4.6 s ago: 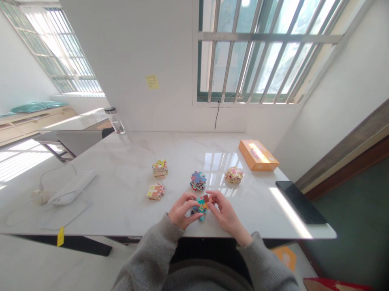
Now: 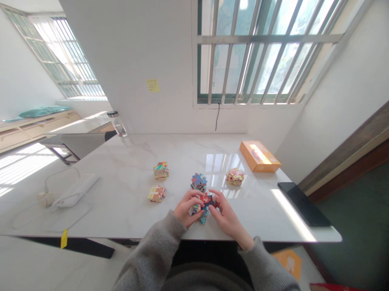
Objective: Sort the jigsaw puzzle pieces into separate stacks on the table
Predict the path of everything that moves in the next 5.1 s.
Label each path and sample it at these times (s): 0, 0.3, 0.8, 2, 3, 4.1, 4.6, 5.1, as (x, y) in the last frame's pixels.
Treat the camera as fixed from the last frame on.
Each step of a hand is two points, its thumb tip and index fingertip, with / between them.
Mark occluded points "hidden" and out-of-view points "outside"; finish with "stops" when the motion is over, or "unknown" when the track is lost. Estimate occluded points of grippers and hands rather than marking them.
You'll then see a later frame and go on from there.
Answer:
navy puzzle piece with red figure: (207, 200) (208, 206) (188, 193) (161, 167) stops
blue and orange puzzle piece: hidden hidden (200, 207) (200, 207) (203, 207) (202, 204) (218, 193) (237, 172)
left hand: (203, 211)/(204, 208) (203, 212)/(206, 205) (182, 198)/(181, 196) (162, 171)/(163, 170) (197, 212)/(201, 205) (201, 201)/(197, 199) (196, 199)/(196, 198) (200, 203)/(199, 202)
right hand: (211, 204)/(209, 192) (216, 201)/(213, 188) (216, 202)/(215, 188) (212, 204)/(209, 191) (207, 213)/(202, 201) (204, 216)/(202, 206) (221, 199)/(221, 192) (237, 172)/(237, 171)

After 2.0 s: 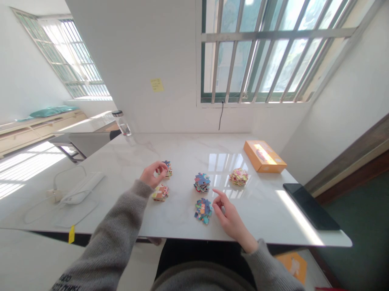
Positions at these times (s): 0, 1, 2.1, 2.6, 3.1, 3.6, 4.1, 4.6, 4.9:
blue and orange puzzle piece: (204, 207) (207, 207) (205, 204) (222, 193) (241, 172) stops
left hand: (166, 171)/(166, 170) (200, 212)/(205, 205) (204, 201)/(200, 198) (200, 198)/(200, 198) (204, 203)/(203, 202) (199, 208)/(201, 203) (197, 213)/(200, 204) (201, 211)/(203, 207) (195, 210)/(197, 206)
right hand: (216, 204)/(213, 191) (210, 213)/(206, 201) (207, 216)/(206, 206) (225, 199)/(224, 193) (241, 172)/(241, 171) (242, 179)/(236, 178) (216, 201)/(210, 202) (211, 202)/(207, 189) (213, 201)/(210, 188)

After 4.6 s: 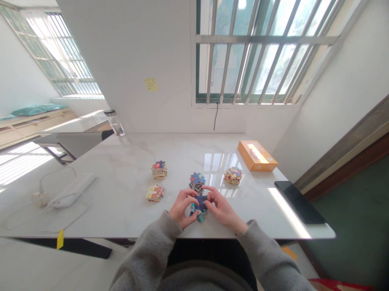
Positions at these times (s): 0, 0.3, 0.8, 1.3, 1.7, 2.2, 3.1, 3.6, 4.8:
plain navy puzzle piece: (201, 203) (197, 203) (150, 191) (152, 192) stops
teal and white puzzle piece: hidden hidden (198, 205) (198, 205) (198, 205) (199, 207) (214, 192) (240, 167) (234, 172)
left hand: (195, 210)/(198, 206) (190, 209)/(192, 206) (147, 197)/(146, 192) (150, 198)/(149, 194) (173, 205)/(175, 204) (197, 214)/(197, 205) (194, 208)/(196, 200) (195, 209)/(196, 204) (196, 212)/(196, 206)
right hand: (206, 201)/(202, 189) (207, 200)/(204, 188) (208, 201)/(204, 189) (208, 202)/(202, 193) (209, 213)/(198, 207) (202, 214)/(199, 204) (214, 199)/(217, 191) (240, 169)/(243, 169) (203, 211)/(199, 205)

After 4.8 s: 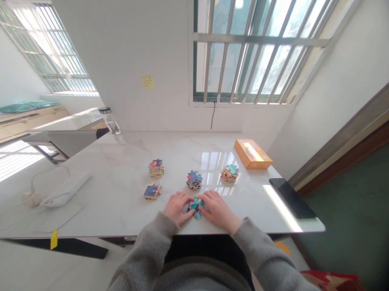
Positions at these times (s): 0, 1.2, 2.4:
right hand: (200, 208)/(197, 202) (203, 198)/(199, 190) (201, 201)/(205, 203)

